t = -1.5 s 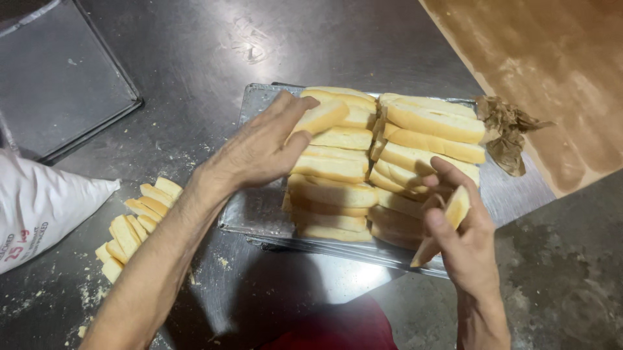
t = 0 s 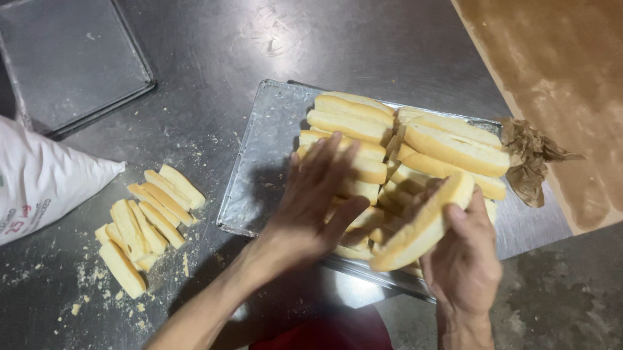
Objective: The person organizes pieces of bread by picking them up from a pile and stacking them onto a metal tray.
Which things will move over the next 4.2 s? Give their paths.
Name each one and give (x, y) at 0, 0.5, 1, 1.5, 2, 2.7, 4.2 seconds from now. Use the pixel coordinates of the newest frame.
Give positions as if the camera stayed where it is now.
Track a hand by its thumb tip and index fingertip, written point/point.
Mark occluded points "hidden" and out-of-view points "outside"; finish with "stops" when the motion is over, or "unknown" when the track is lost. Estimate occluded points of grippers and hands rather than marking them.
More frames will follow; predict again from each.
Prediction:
long bread slice: (424, 224) (330, 187) (342, 178) (355, 168) stops
long bread slice: (123, 269) (123, 269) (123, 269) (123, 269) (121, 263) (120, 205) (361, 100)
bunch of bread slices: (173, 192) (173, 192) (173, 192) (173, 192) (175, 208) (209, 264) (536, 228)
left hand: (360, 206)/(352, 148) (304, 207)/(327, 179) (221, 204)/(212, 169) (131, 266)/(99, 269) (131, 263)/(125, 261) (105, 224)/(131, 198) (340, 113)/(343, 89)
right hand: (454, 202)/(441, 189) (434, 212)/(457, 178) (298, 204)/(307, 155) (154, 213)/(171, 176) (165, 205)/(179, 186) (212, 277)/(208, 216) (533, 243)/(522, 195)

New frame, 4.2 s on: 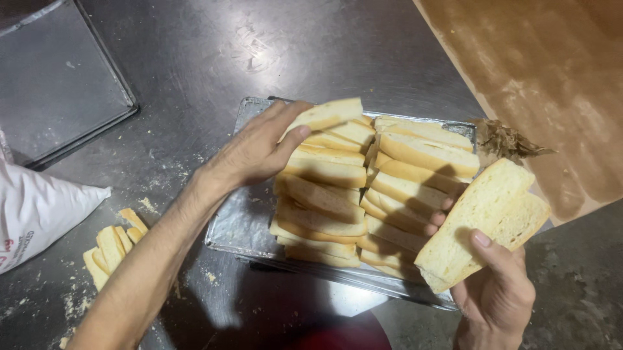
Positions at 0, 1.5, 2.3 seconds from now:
bunch of bread slices: (482, 224) (297, 147) (311, 142)
left hand: (303, 130)/(307, 107) (192, 181)/(214, 149) (181, 191)/(187, 176)
right hand: (478, 237)/(470, 194) (298, 166)/(291, 136) (284, 176)/(292, 130)

